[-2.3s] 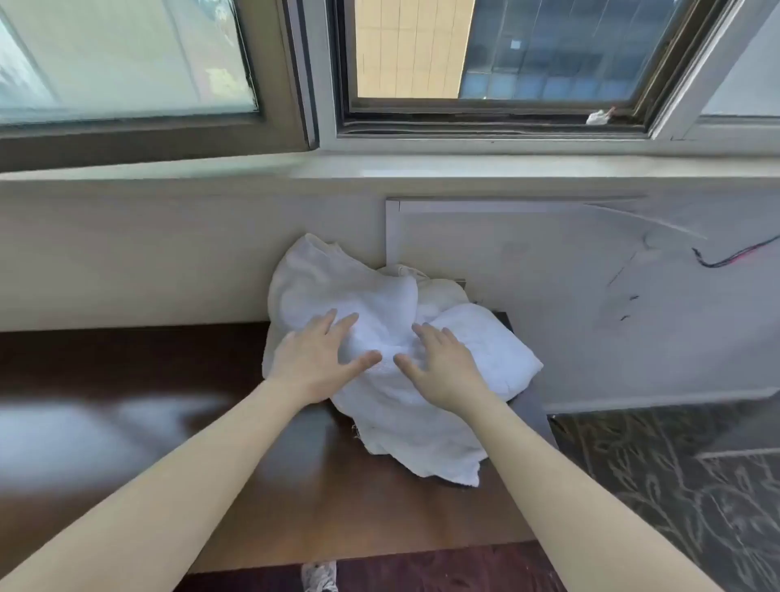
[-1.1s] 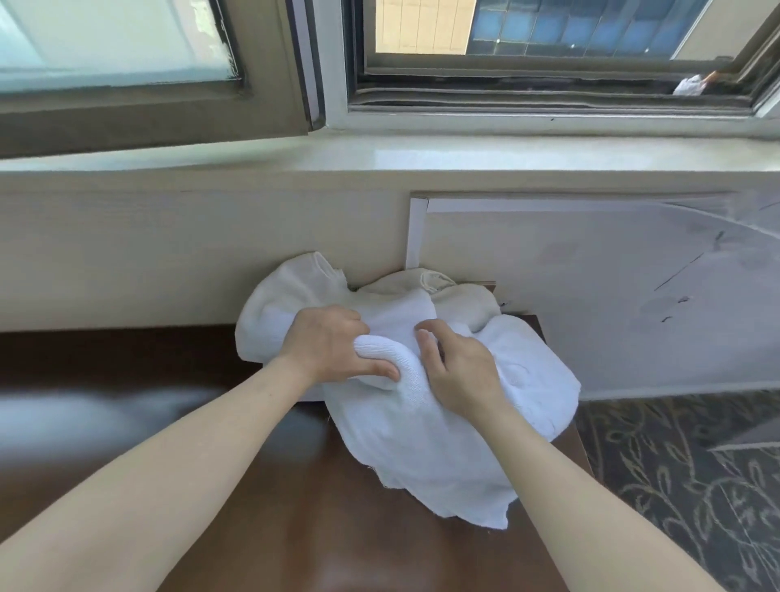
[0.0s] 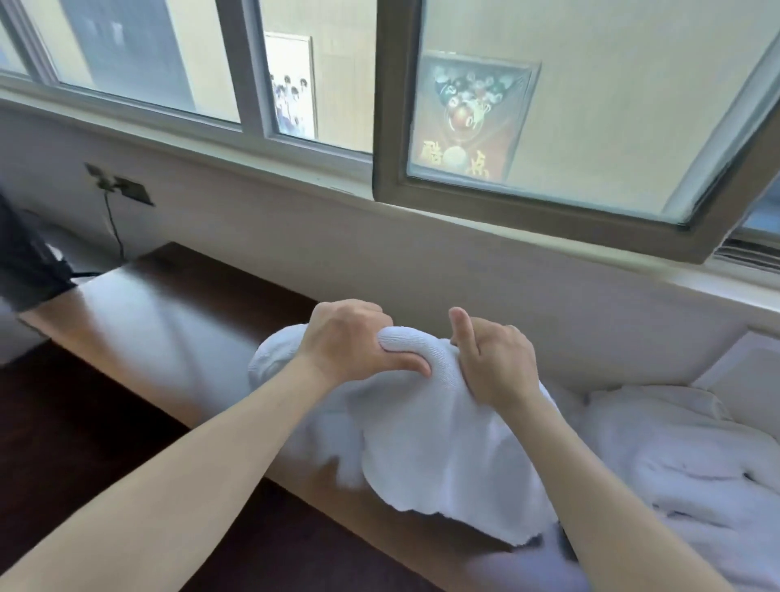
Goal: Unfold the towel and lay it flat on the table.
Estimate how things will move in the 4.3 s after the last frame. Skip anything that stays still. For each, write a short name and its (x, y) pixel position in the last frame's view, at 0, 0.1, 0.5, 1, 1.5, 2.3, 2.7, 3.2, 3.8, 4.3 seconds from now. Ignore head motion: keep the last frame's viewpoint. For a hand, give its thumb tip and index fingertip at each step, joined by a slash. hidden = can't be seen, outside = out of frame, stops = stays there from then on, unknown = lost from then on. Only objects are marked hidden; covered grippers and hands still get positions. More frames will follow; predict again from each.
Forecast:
white towel: (412, 427) (369, 414) (275, 356) (248, 329) (251, 346) (253, 350) (260, 354) (263, 350) (234, 318) (206, 314)
left hand: (431, 359)/(362, 344) (386, 348)/(322, 335) (276, 290)/(224, 283) (236, 294)/(210, 271) (193, 308)/(213, 289) (175, 322)/(198, 308) (184, 365)/(213, 333) (197, 354)/(210, 352) (181, 302)/(186, 311) (154, 280)/(151, 264)
right hand: (461, 313)/(470, 350) (413, 303)/(427, 344) (301, 254)/(323, 294) (265, 252)/(276, 277) (253, 325)/(281, 322) (264, 354)/(288, 343) (228, 396)/(250, 364) (250, 369)/(255, 367) (241, 305)/(244, 316) (208, 278)/(247, 299)

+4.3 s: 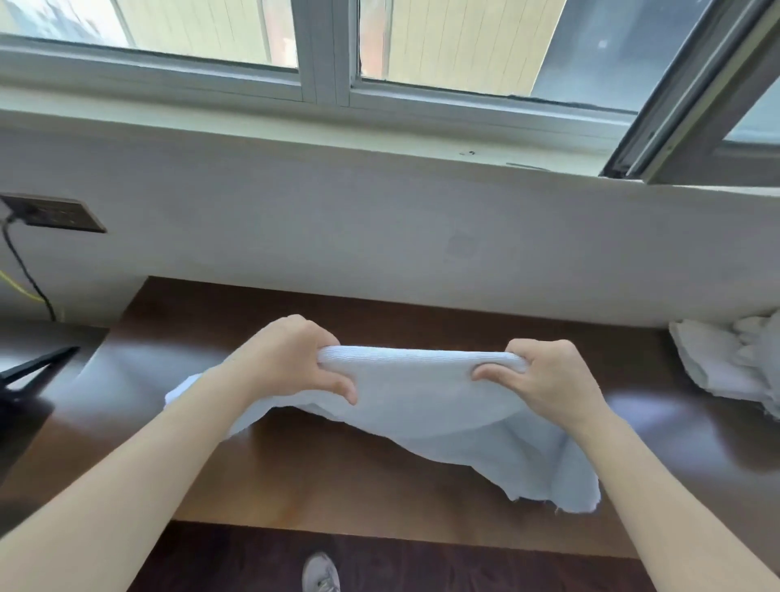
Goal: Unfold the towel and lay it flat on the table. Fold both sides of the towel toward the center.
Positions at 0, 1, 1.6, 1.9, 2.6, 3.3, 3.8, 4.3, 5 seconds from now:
white towel: (414, 403) (433, 418) (450, 421) (459, 441) (418, 283) (411, 413) (402, 403) (400, 399) (406, 398)
left hand: (357, 396)/(307, 364) (334, 344)/(298, 338) (406, 308)/(352, 293) (300, 328)/(284, 313) (270, 264)/(244, 276) (342, 390)/(327, 360) (296, 326)/(261, 307) (302, 307)/(285, 324) (277, 299)/(277, 317)
right hand: (473, 371)/(529, 378) (557, 416)/(636, 389) (570, 421)/(606, 436) (602, 404)/(647, 405) (550, 331)/(605, 337) (474, 395)/(485, 387) (520, 362)/(550, 361) (519, 337)/(534, 352) (532, 341)/(545, 366)

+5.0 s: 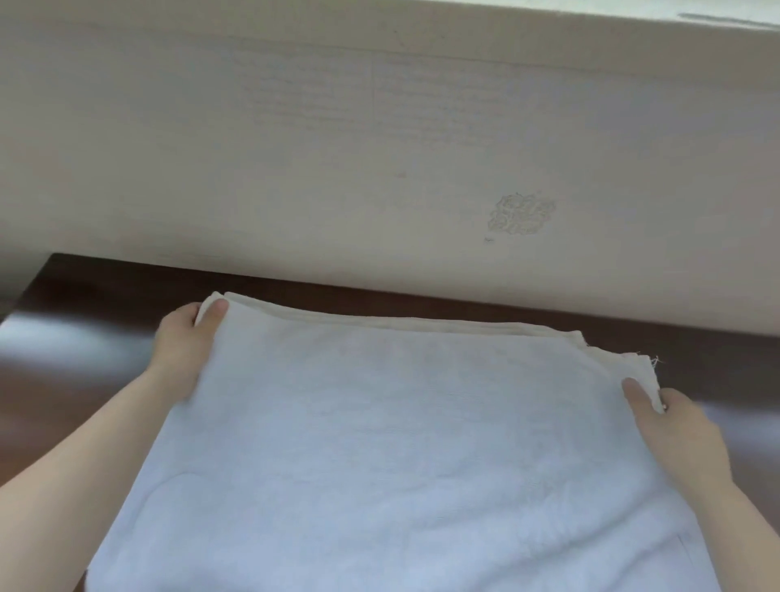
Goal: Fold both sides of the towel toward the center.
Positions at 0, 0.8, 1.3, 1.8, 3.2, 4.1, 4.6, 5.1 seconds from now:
white towel: (414, 458) (380, 440) (412, 434) (408, 440) (420, 472) (493, 498) (491, 488) (495, 489)
left hand: (218, 300)/(220, 326) (471, 372)/(462, 351) (577, 368)/(547, 327) (583, 371)/(555, 326) (542, 374)/(523, 336) (612, 323)/(590, 322) (674, 360)/(636, 350) (676, 372)/(638, 348)
right hand: (625, 376)/(641, 413) (587, 366)/(616, 368) (621, 369)/(641, 361) (637, 359)/(651, 370) (677, 513)/(660, 477) outside outside outside

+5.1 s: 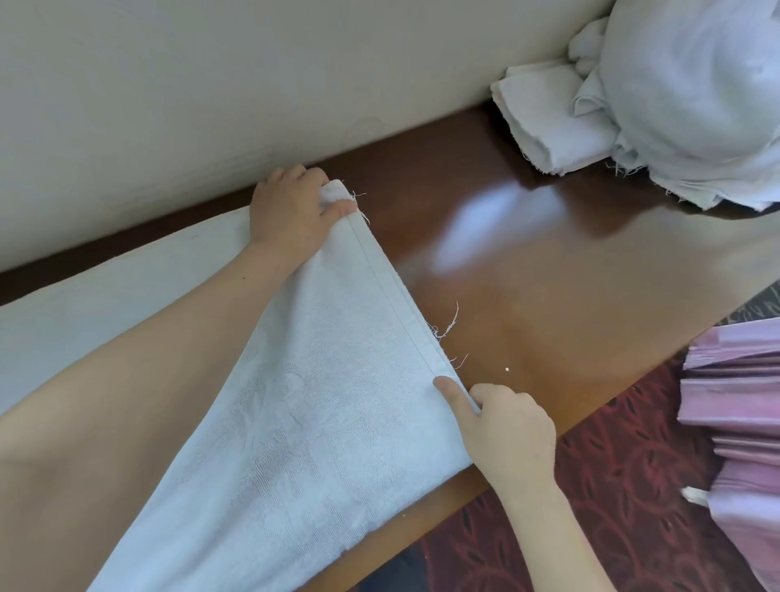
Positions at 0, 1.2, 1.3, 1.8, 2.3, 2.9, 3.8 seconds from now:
white towel: (171, 446) (64, 504) (68, 502) (66, 503) (77, 495) (103, 479) (103, 479)
left hand: (355, 198)/(321, 191) (206, 262)/(189, 240) (191, 245)/(192, 240) (218, 268)/(212, 232) (183, 235)/(157, 241) (57, 418)/(31, 361) outside
right hand: (437, 379)/(496, 422) (294, 336)/(325, 276) (291, 338)/(322, 277) (261, 377)/(277, 308) (273, 376)/(283, 314) (221, 357)/(235, 294) outside

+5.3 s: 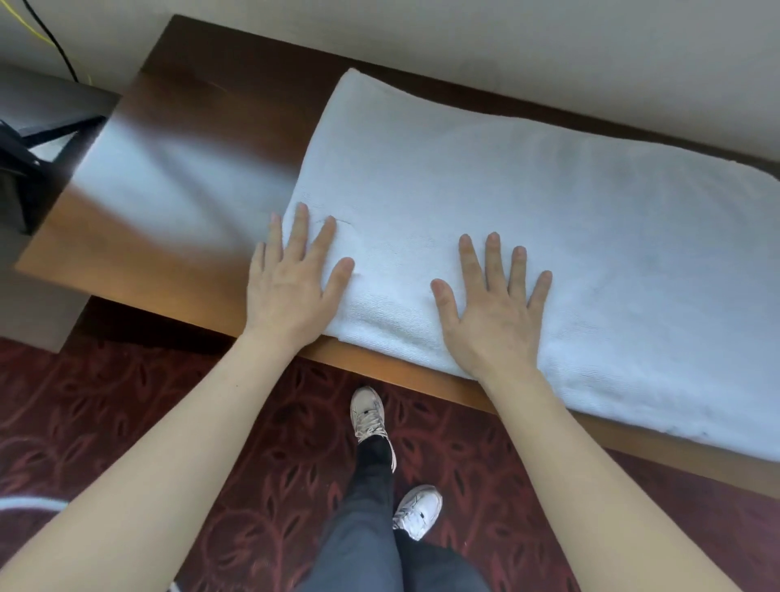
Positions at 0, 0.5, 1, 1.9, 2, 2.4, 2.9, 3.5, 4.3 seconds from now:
white towel: (555, 262) (536, 263) (523, 259) (523, 259) (523, 259) (523, 259) (523, 259) (566, 252) (577, 237)
left hand: (345, 262)/(329, 221) (284, 233)/(275, 237) (359, 202)/(353, 182) (446, 138)/(429, 104) (485, 145)/(459, 107) (626, 211)/(621, 170) outside outside/(756, 274) (754, 191)/(768, 168)
right hand: (441, 282)/(469, 237) (381, 289)/(403, 241) (392, 226)/(416, 186) (657, 189)/(690, 171) (660, 187)/(701, 164) (719, 219)/(738, 194) outside outside outside

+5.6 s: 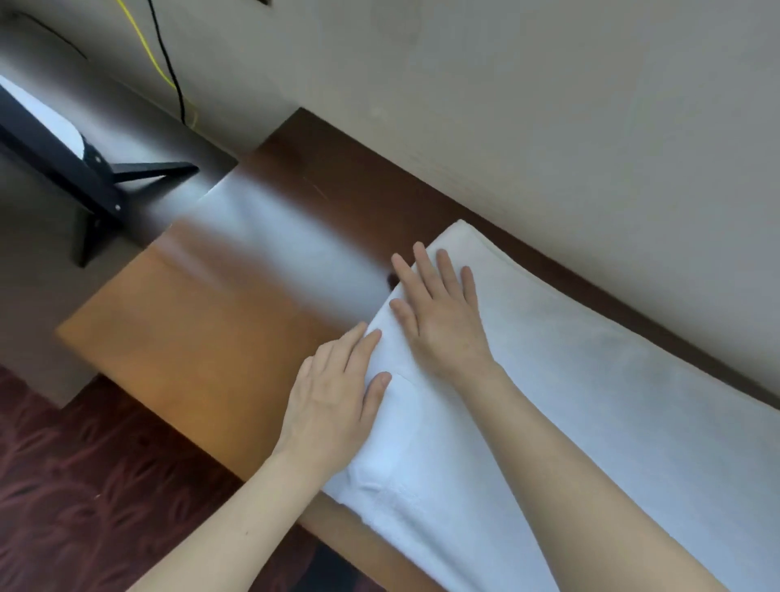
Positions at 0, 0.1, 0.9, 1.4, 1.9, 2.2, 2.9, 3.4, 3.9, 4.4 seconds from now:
white towel: (579, 470) (579, 470) (645, 527) outside (718, 562) (708, 551) (664, 533) (708, 553) (737, 557) (689, 526)
left hand: (380, 372)/(369, 336) (368, 386)/(358, 350) (517, 435)/(482, 386) outside outside outside outside outside outside outside
right hand: (398, 298)/(398, 257) (388, 285)/(382, 260) (507, 291)/(521, 322) outside outside outside outside outside outside outside

